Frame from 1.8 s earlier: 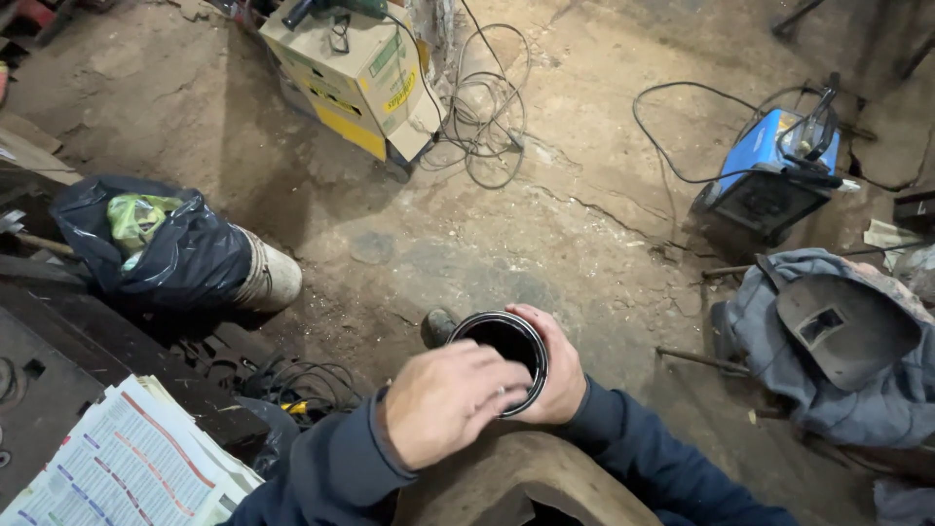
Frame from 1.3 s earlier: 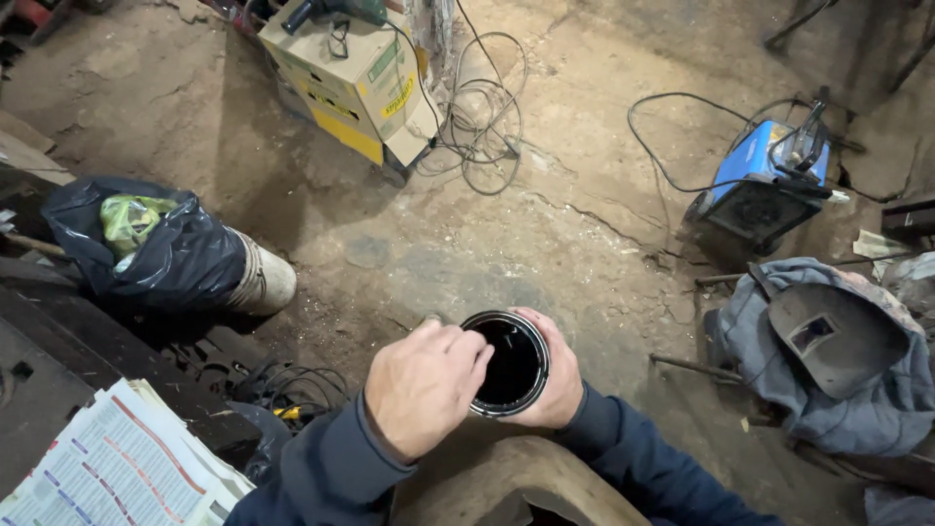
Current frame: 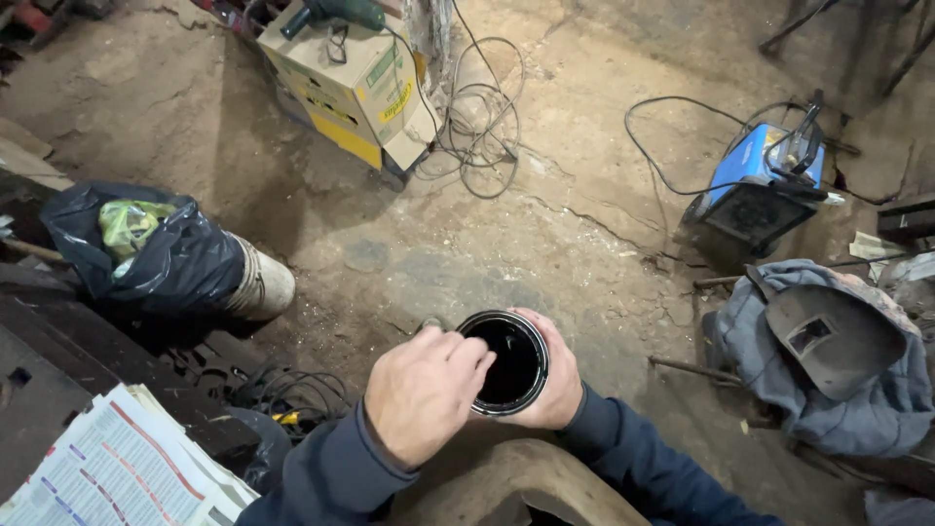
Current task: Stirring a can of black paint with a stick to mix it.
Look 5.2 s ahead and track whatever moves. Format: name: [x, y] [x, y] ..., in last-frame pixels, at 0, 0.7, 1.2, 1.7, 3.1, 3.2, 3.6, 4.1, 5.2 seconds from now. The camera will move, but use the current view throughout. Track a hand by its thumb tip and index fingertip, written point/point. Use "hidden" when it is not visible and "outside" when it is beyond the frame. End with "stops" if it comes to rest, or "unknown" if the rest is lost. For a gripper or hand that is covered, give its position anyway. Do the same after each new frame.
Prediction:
left hand: [495, 379]/[492, 373] [495, 385]/[489, 375] [506, 400]/[503, 391] [495, 385]/[493, 374] [495, 374]/[492, 363] [489, 369]/[485, 360] [498, 368]/[497, 361] [494, 356]/[491, 350] [508, 364]/[506, 357]
right hand: [482, 409]/[525, 315] [483, 410]/[518, 317] [482, 411]/[511, 317] [484, 409]/[519, 317] [481, 403]/[511, 312] [483, 395]/[509, 315] [487, 386]/[517, 311] [488, 381]/[520, 309] [484, 391]/[513, 313]

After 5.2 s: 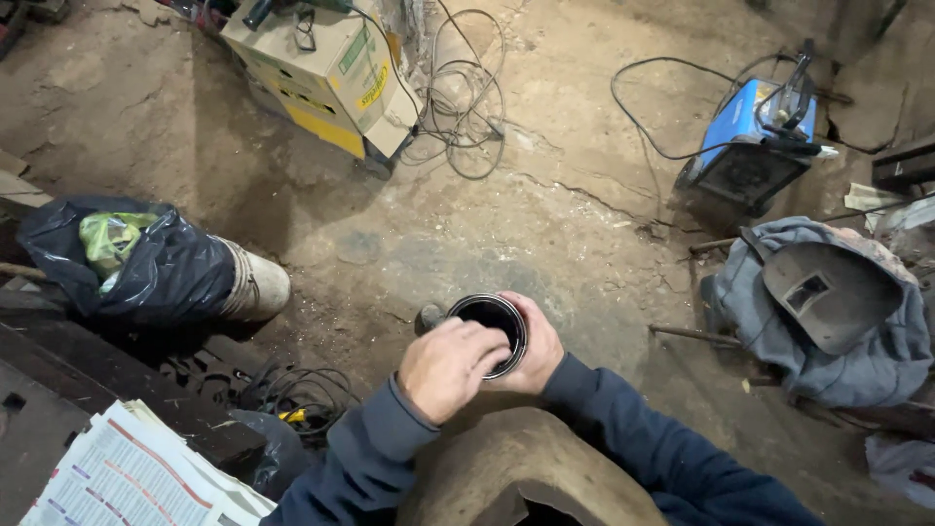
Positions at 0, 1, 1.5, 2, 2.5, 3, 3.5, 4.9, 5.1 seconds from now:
left hand: [496, 348]/[493, 341] [485, 332]/[483, 324] [496, 346]/[493, 339] [491, 341]/[489, 330] [487, 342]/[485, 334] [496, 345]/[494, 337] [492, 341]/[489, 332] [491, 343]/[488, 334] [494, 350]/[494, 339]

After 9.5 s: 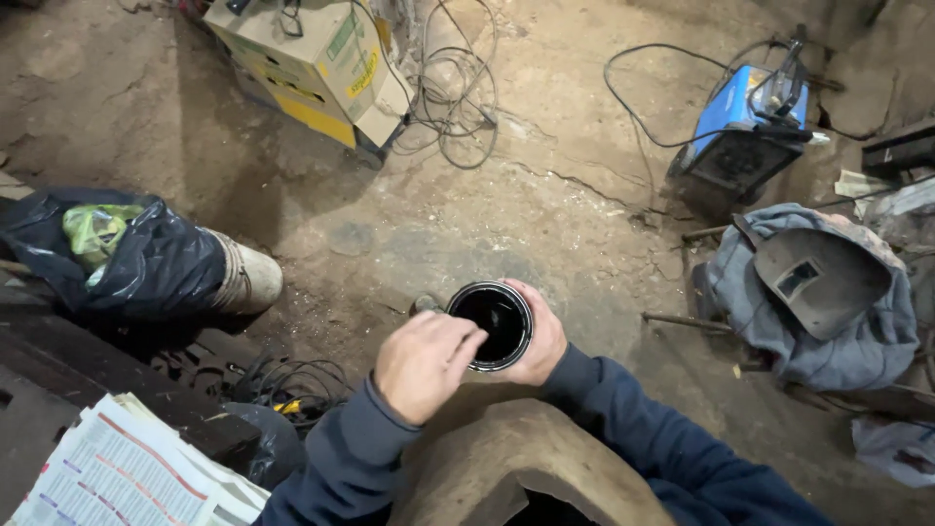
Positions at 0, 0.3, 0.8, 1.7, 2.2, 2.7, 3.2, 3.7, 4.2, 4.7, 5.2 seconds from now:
left hand: [479, 334]/[475, 326] [476, 330]/[473, 324] [476, 334]/[472, 326] [491, 333]/[488, 323] [490, 335]/[486, 326] [486, 327]/[483, 315] [490, 337]/[482, 334] stops

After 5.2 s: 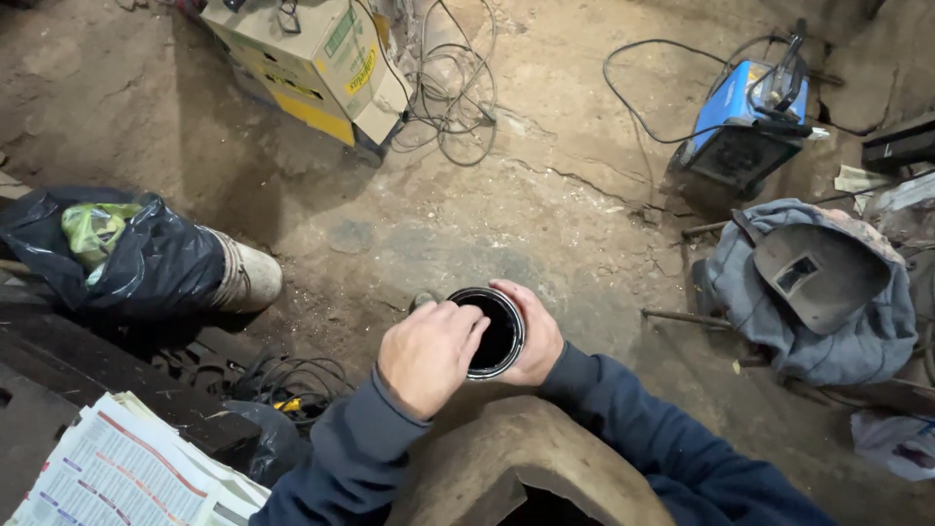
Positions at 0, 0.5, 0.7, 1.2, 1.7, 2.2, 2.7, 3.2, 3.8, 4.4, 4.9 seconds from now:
left hand: [491, 335]/[486, 328] [493, 338]/[490, 332] [492, 336]/[491, 326] [490, 333]/[488, 324] [492, 341]/[489, 333] [496, 344]/[492, 332] [491, 338]/[488, 328] [487, 337]/[483, 330] [490, 338]/[488, 328] [502, 351]/[498, 342] [482, 340]/[477, 334]

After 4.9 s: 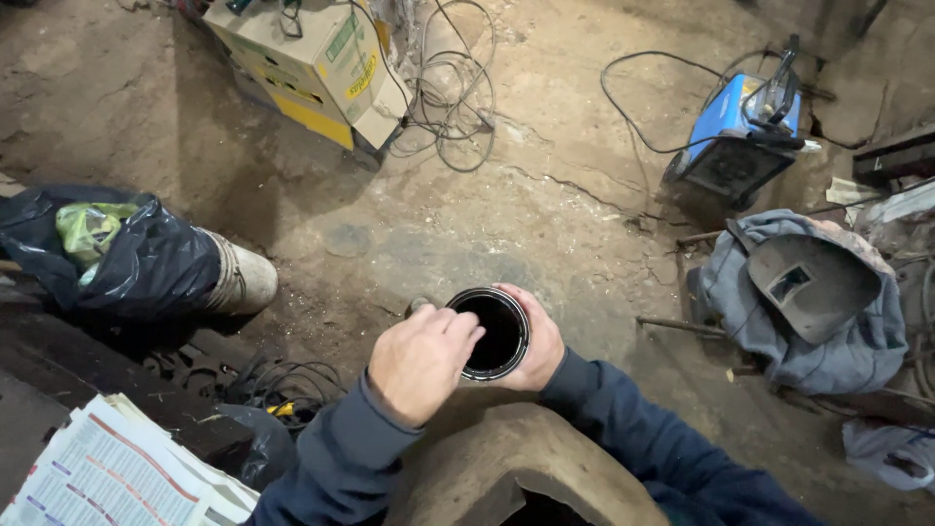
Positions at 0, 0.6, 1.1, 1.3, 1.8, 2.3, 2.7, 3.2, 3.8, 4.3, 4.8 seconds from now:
left hand: [483, 344]/[478, 337] [502, 350]/[499, 340] [491, 338]/[481, 337] [498, 342]/[494, 336] [496, 343]/[489, 341] [499, 341]/[491, 333] [487, 332]/[481, 328] [503, 349]/[494, 342] [494, 341]/[486, 338] [496, 340]/[492, 332] [485, 336]/[480, 328]

